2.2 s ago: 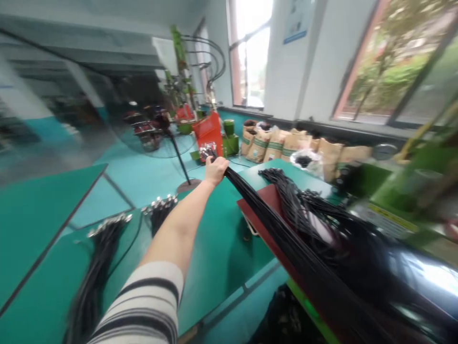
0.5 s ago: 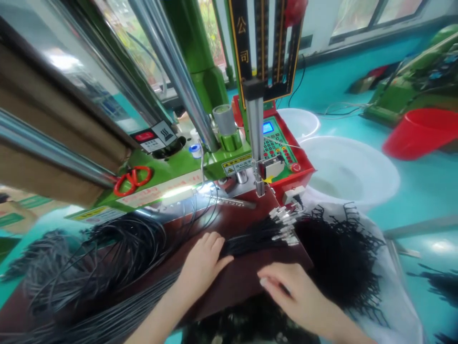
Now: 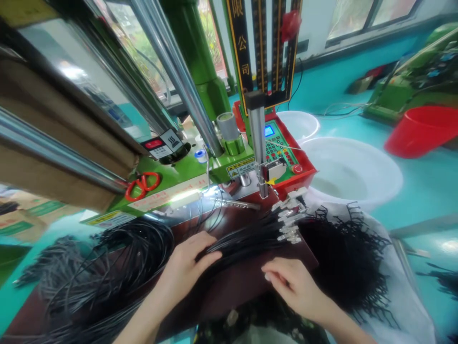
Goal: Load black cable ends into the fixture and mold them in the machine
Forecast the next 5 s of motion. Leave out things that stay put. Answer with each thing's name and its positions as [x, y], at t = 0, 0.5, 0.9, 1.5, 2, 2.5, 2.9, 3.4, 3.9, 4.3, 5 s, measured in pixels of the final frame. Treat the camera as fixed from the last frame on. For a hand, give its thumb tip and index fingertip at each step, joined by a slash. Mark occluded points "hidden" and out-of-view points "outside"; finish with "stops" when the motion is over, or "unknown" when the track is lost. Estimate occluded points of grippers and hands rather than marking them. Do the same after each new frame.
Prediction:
long black cable bundle with metal plugs: [147, 301] [113, 332] stops
small bunch of black cables with metal plugs: hidden [225, 240] [204, 241] [232, 251] [260, 231] [275, 236] [283, 241] [297, 264] [270, 304] [209, 271] [241, 274]
metal fixture bar: [240, 204] [240, 204] [240, 204] [240, 204] [240, 204] [240, 204] [240, 204] [240, 204] [240, 204] [234, 203] [254, 233]
left hand: [217, 250]/[217, 243] [206, 260]/[208, 256] [182, 263]/[185, 266] [226, 262]/[225, 265] [256, 237]/[253, 244] [274, 249]/[262, 249] [283, 239]/[272, 257] [319, 276]/[319, 284] [280, 267]/[288, 288] [209, 247]/[219, 252] [254, 261]/[253, 267]
right hand: [269, 274]/[262, 274] [225, 293]/[199, 282] [228, 271]/[220, 249] [259, 230]/[253, 221] [277, 231]/[276, 225] [303, 220]/[290, 220] [303, 226]/[294, 228] [306, 254]/[286, 234] [253, 277]/[235, 256] [246, 208]/[240, 201] [262, 248]/[260, 227]

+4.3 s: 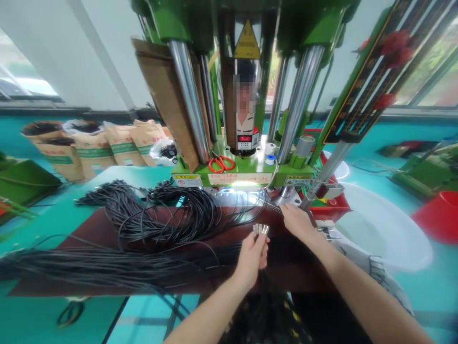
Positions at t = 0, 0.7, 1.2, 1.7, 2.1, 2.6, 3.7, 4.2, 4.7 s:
small bunch of black cables with metal plugs: [259, 250] [281, 266] [284, 268] [284, 265] [284, 264] [283, 263] [282, 258] [282, 257] [281, 253]
metal fixture bar: [276, 207] [299, 237] [296, 231] [303, 238] [295, 234] [298, 234] [299, 237] [291, 231] [294, 234]
left hand: [266, 230]/[267, 240] [296, 258]/[292, 265] [302, 260]/[296, 268] unknown
right hand: [286, 215]/[280, 208] [309, 249]/[302, 234] [307, 252]/[301, 237] [312, 250]/[306, 236] [306, 253]/[299, 238] [309, 251]/[302, 236] [310, 251]/[303, 236] [304, 255]/[298, 238] [306, 252]/[298, 238]

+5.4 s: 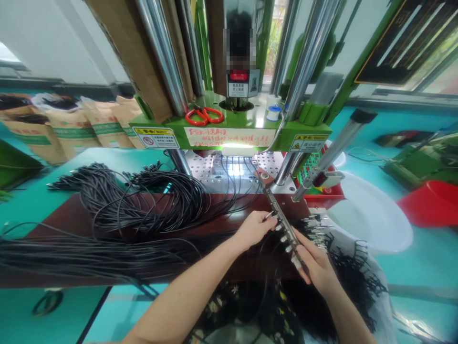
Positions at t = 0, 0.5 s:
left hand: [277, 219]/[273, 230] [266, 205]/[260, 215]

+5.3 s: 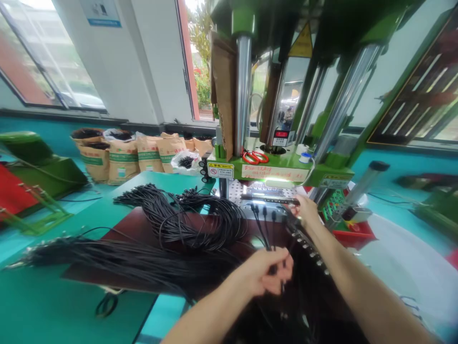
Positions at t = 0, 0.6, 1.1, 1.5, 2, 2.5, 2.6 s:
metal fixture bar: [270, 200] [287, 215] hidden hidden hidden hidden hidden
small bunch of black cables with molded ends: [270, 253] [180, 200] hidden hidden hidden hidden hidden
thick black cable bundle with molded ends: [193, 222] [193, 222] [193, 222] [169, 217] [171, 216] [181, 213] [182, 215]
left hand: [290, 254]/[290, 270] [174, 188]/[175, 188] unknown
right hand: [293, 194]/[292, 197] [306, 220]/[308, 220] unknown

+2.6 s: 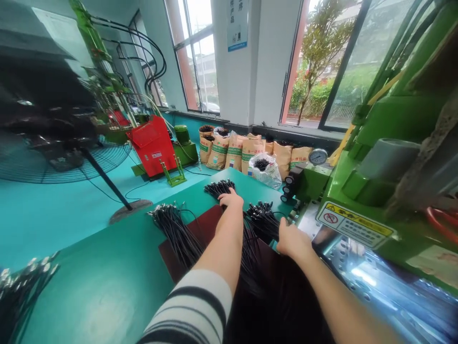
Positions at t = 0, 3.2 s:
right hand: [283, 242]/[284, 221] outside

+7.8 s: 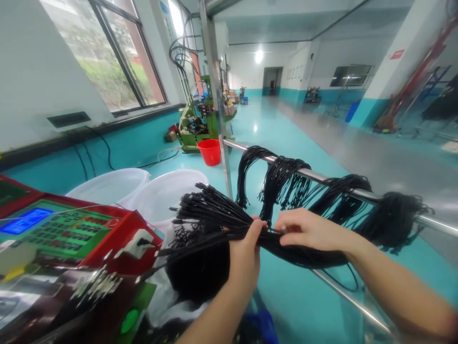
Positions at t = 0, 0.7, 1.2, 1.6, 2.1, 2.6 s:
thick black cable bundle with molded ends: [304, 253] [317, 254] [313, 252] [324, 239] [399, 236] [397, 251]
left hand: [259, 221]/[251, 217] [257, 224]/[252, 222] [252, 223]/[250, 221] [246, 223]/[250, 224] [266, 261]/[269, 261] [250, 288]/[249, 288]
right hand: [281, 241]/[283, 238] outside [335, 277]/[322, 266] [333, 235]/[334, 222] [405, 204]/[412, 206] [418, 224]/[454, 219]

